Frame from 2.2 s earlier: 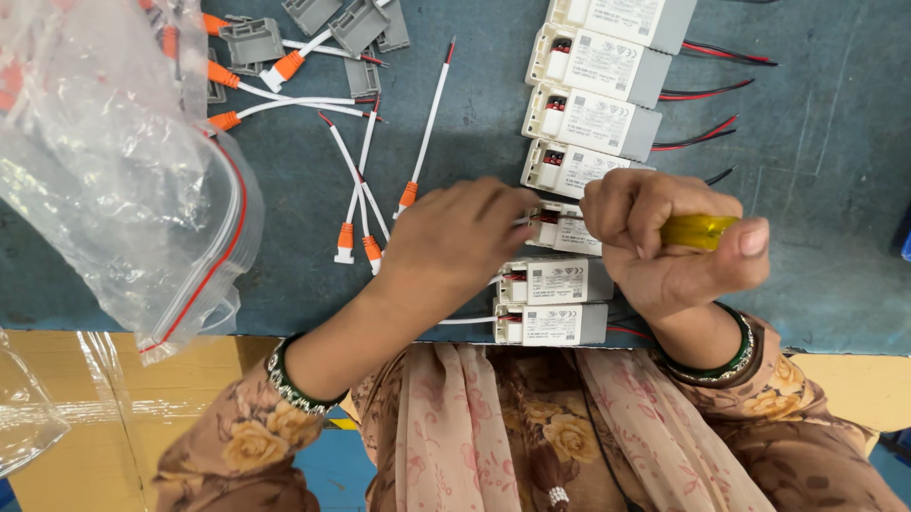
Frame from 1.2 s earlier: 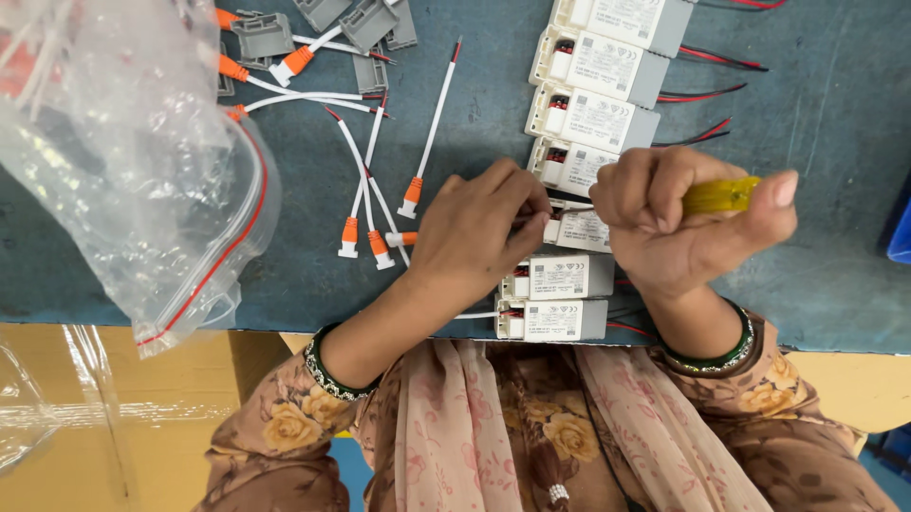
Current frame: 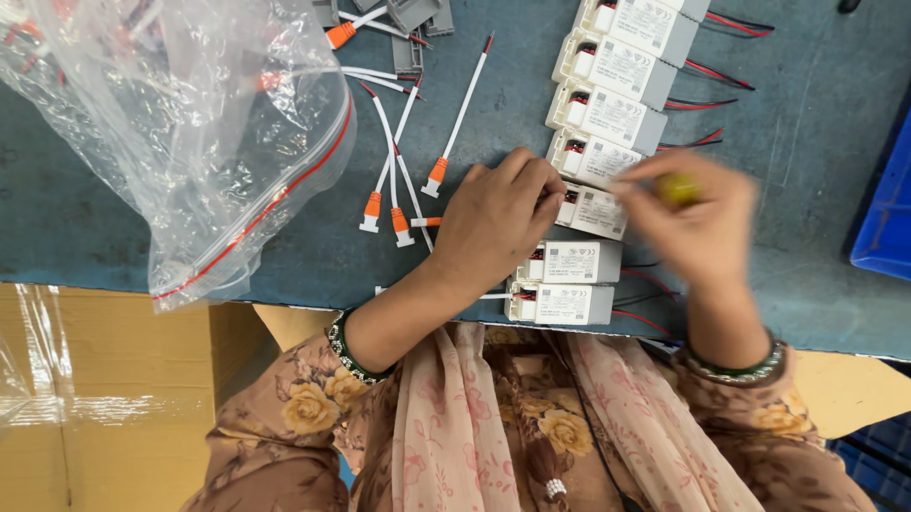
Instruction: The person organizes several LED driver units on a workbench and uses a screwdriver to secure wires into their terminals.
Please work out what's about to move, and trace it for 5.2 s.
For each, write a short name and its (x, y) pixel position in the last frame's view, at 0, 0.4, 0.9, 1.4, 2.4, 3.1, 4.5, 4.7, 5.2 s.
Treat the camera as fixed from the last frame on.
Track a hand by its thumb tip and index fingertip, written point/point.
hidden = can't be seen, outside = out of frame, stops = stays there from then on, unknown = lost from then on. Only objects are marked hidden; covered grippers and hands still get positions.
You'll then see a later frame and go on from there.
yellow-handled screwdriver: (675, 189) (750, 170) (703, 192) (693, 208) (695, 224) (705, 217) (736, 254) (732, 255) (712, 261)
white LED driver: (595, 213) (604, 212) (594, 214) (591, 222) (591, 229) (592, 229) (601, 243) stops
white cable with orange connector: (430, 222) (433, 218) (434, 219) (433, 249) (415, 265) (412, 258) (430, 258) (434, 242) (440, 232)
left hand: (560, 200)/(552, 189) (562, 201)/(554, 191) (564, 201)/(559, 189) (560, 209)/(560, 203) (559, 208)/(554, 206) (556, 214)/(546, 210) (560, 233)/(551, 232) (554, 233)/(555, 227) (560, 232)/(561, 226)
right hand: (638, 191)/(638, 187) (857, 163)/(715, 213) (784, 175)/(671, 227) (766, 197)/(661, 237) (768, 213)/(658, 245) (788, 204)/(670, 246) (831, 248)/(690, 279) (831, 249)/(690, 282) (811, 265)/(675, 279)

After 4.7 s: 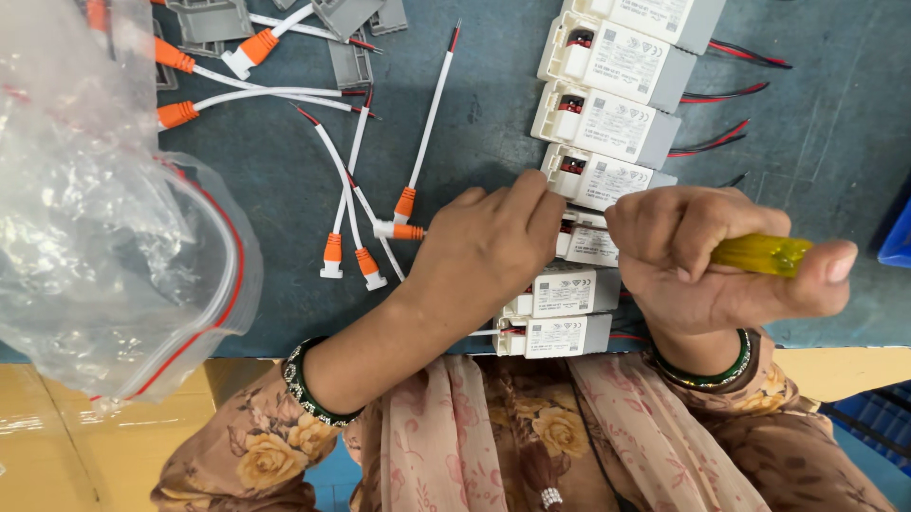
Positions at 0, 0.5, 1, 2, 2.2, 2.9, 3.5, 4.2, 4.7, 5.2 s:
yellow-handled screwdriver: (747, 253) (723, 262) (847, 226) (734, 297) (722, 301) (701, 284) (821, 179) (862, 82) (742, 128) (730, 131)
white LED driver: (591, 242) (588, 238) (609, 234) (586, 248) (581, 247) (580, 246) (589, 234) (592, 225) stops
white cable with orange connector: (407, 232) (413, 219) (409, 220) (408, 236) (409, 239) (427, 232) (398, 209) (382, 209) stops
white cable with orange connector: (428, 127) (428, 127) (428, 127) (428, 127) (428, 127) (428, 127) (428, 127) (528, 141) (598, 150) (613, 145)
left hand: (539, 227)/(540, 222) (547, 224)/(548, 218) (550, 228)/(545, 214) (552, 234)/(543, 211) (553, 232)/(549, 210) (553, 226)/(564, 208) (527, 231)/(518, 206) outside (606, 155)/(605, 128) (602, 144)/(597, 131)
right hand: (871, 256)/(695, 279) (845, 279)/(678, 277) outside/(784, 259) (877, 328)/(688, 309) (856, 341)/(677, 307) (831, 311)/(661, 287) outside/(764, 226) (795, 77)/(747, 101) (631, 118)/(637, 112) (626, 123)/(636, 121)

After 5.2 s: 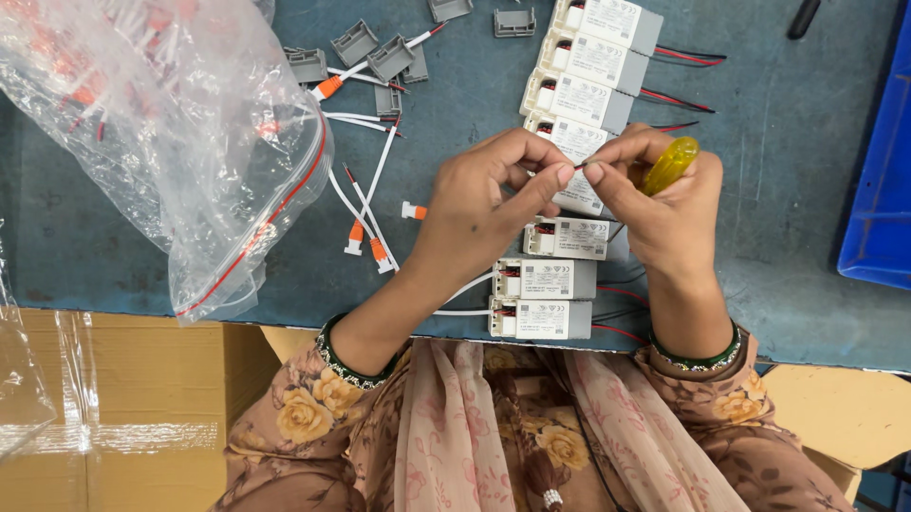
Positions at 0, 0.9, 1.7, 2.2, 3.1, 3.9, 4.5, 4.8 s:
yellow-handled screwdriver: (665, 171) (629, 172) (688, 197) (664, 215) (656, 225) (679, 196) (644, 195) (644, 196)
white LED driver: (578, 195) (574, 199) (555, 205) (548, 205) (546, 204) (553, 207) stops
white cable with orange connector: (572, 168) (405, 200) (402, 214) (404, 215) (410, 225) (413, 214) (411, 228) (413, 236)
left hand: (567, 172)/(565, 168) (535, 188)/(518, 179) (525, 198)/(509, 200) (525, 196)/(511, 196) (530, 203)/(519, 197) (534, 208)/(527, 192) (536, 212)/(532, 187) (536, 209)/(533, 185)
right hand: (590, 168)/(597, 167) (599, 164)/(604, 165) (780, 174)/(659, 230) (736, 192)/(637, 237) (722, 210)/(632, 242) (758, 175)/(651, 227) (705, 178)/(622, 225) (703, 180)/(622, 223)

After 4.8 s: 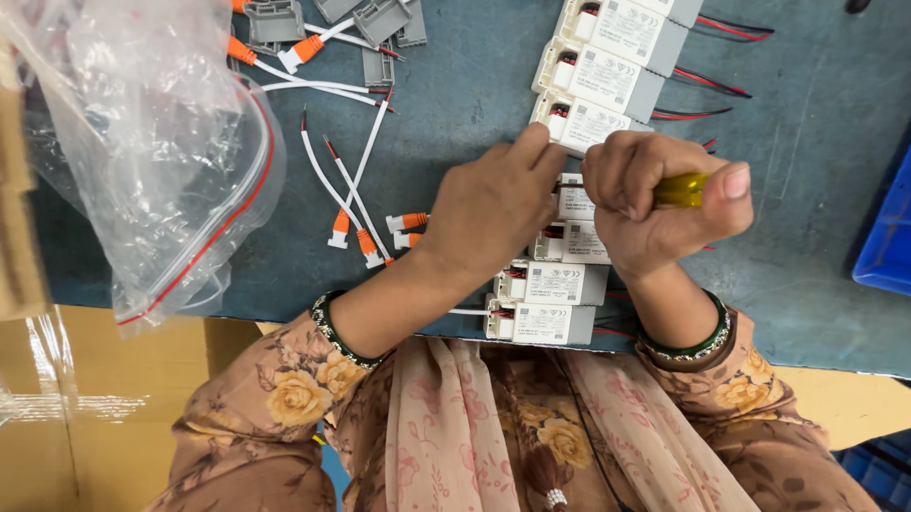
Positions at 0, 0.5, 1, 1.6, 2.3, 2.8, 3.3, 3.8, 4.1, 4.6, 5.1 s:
yellow-handled screwdriver: (678, 189) (685, 184) (687, 185) (700, 185) (700, 190) (848, 142) (727, 141) (723, 149) (746, 180) (720, 157) (702, 171)
white LED driver: (575, 198) (579, 199) (584, 196) (598, 186) (598, 196) (616, 210) stops
white cable with orange connector: (413, 220) (414, 216) (420, 219) (427, 207) (439, 190) (532, 202) stops
white cable with orange connector: (362, 166) (362, 166) (362, 166) (362, 166) (362, 166) (391, 112) (551, 133) (590, 146) (600, 153) (589, 152) (601, 152)
left hand: (549, 195)/(548, 169) (549, 193)/(547, 171) (551, 198)/(555, 177) (540, 199)/(547, 181) (542, 203)/(554, 186) (398, 141)/(382, 118) (549, 160)/(537, 140) (601, 171)/(602, 151) (611, 185)/(606, 166) (607, 186)/(597, 167) (618, 164)/(602, 156)
right hand: (754, 176)/(646, 216) (765, 166)/(653, 217) (773, 168)/(657, 218) (782, 165)/(665, 219) (805, 170)/(676, 213) outside/(791, 169) (659, 142)/(641, 130) (639, 151)/(644, 141) (673, 129)/(686, 143) (629, 148)/(636, 143) (626, 160)/(639, 165)

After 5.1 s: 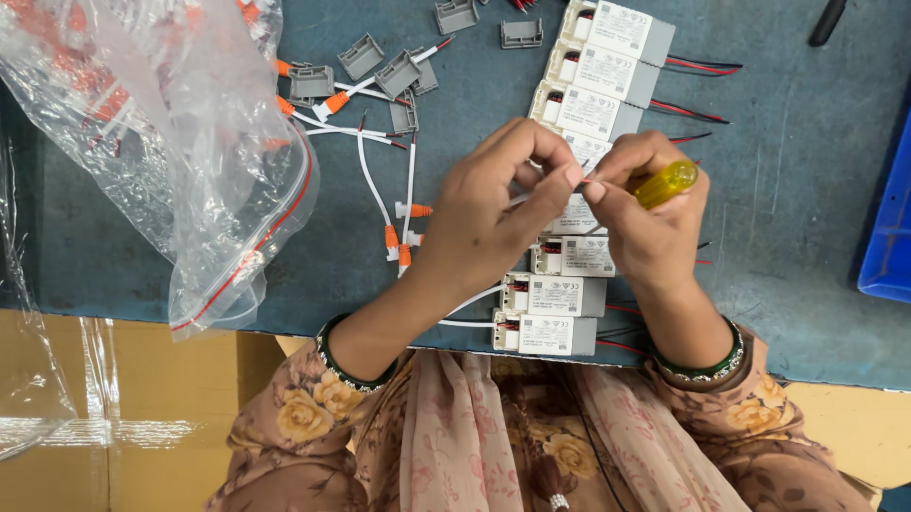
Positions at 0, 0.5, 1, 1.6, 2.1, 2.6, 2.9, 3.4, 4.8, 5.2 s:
yellow-handled screwdriver: (660, 186) (797, 101) (715, 97) (687, 130) (677, 154) (679, 159) (681, 159) hidden (755, 121) (732, 104)
white cable with orange connector: (581, 181) (416, 160) (421, 149) (422, 149) (426, 155) (427, 150) (424, 150) (423, 151) (429, 140) (423, 175)
left hand: (577, 177)/(566, 174) (547, 136)/(532, 133) (554, 140)/(536, 131) (554, 152)/(536, 140) (557, 156)/(541, 145) (551, 148)/(540, 144) (555, 155)/(540, 144) (555, 157)/(538, 148) (562, 155)/(552, 141) (563, 168)/(556, 152)
right hand: (596, 181)/(608, 185) outside/(746, 146) (803, 50)/(684, 140) (756, 98)/(657, 170) (744, 134)/(650, 182) (747, 136)/(652, 189) (752, 136)/(655, 190) unknown

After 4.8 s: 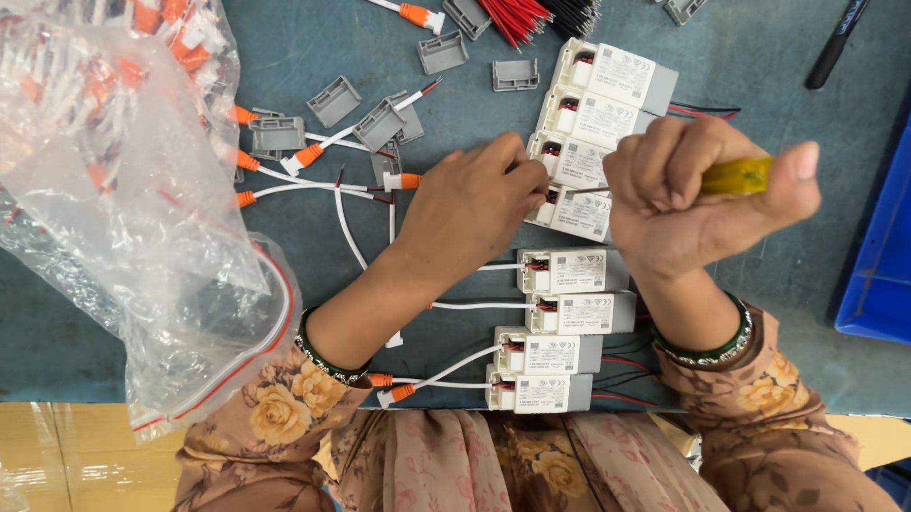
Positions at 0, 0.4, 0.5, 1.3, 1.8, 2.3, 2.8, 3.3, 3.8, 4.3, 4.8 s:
yellow-handled screwdriver: (726, 178) (704, 162) (697, 158) (671, 202) (717, 235) (680, 173) (511, 168) (571, 175) (735, 150) (717, 170) (667, 190)
white LED driver: (576, 212) (572, 218) (573, 218) (568, 214) (598, 227) (500, 225) (484, 217) (560, 206) (595, 195) (595, 199) (580, 207)
white cable with orange connector: (408, 181) (401, 216) hidden hidden hidden hidden hidden (538, 175) hidden hidden hidden
left hand: (542, 200)/(532, 187) (543, 212)/(536, 197) (543, 212)/(536, 194) (538, 186)/(532, 182) (554, 209)/(551, 207) (494, 216)/(484, 201) (475, 202)/(463, 195) (548, 188)/(541, 177) (560, 186)/(547, 178) (563, 192)/(557, 184) (560, 197)/(557, 184)
right hand: (819, 156)/(684, 210) (790, 128)/(673, 200) (781, 123)/(669, 200) (753, 188)/(643, 222) (793, 242)/(669, 248) (686, 175)/(608, 203) (503, 198)/(506, 163) (555, 186)/(564, 169) (831, 126)/(694, 189) (797, 148)/(671, 197) (730, 189)/(623, 208)

